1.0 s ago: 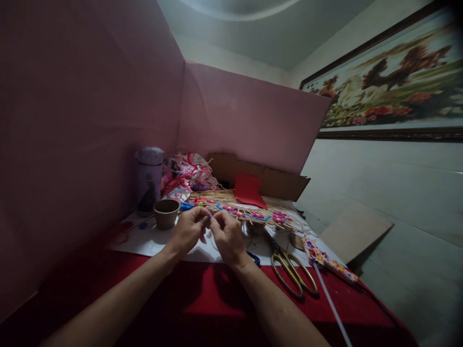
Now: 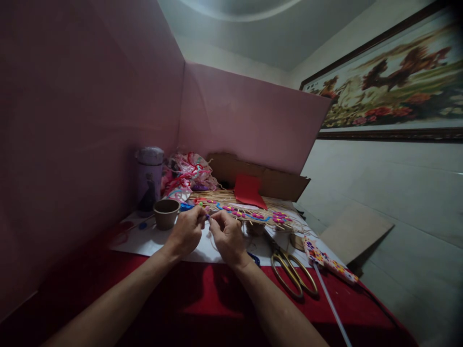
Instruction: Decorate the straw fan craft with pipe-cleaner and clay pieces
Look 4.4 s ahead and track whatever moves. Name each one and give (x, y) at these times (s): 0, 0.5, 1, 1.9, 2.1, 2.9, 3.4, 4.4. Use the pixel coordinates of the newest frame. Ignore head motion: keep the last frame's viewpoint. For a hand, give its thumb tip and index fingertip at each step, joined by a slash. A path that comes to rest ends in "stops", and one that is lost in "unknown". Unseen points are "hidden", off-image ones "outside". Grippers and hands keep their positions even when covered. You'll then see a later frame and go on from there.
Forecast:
left hand: (203, 218)/(206, 223) (205, 219)/(209, 223) (212, 221)/(213, 223) (214, 211)/(212, 214) (216, 215)/(216, 215) (218, 219)/(216, 222) (218, 217)/(214, 216) (214, 215)/(211, 214)
right hand: (212, 220)/(210, 226) (212, 225)/(207, 227) (215, 219)/(211, 224) (212, 216)/(211, 215) (216, 213)/(213, 214) (220, 215)/(217, 217) (219, 213)/(216, 217) (214, 217)/(210, 222)

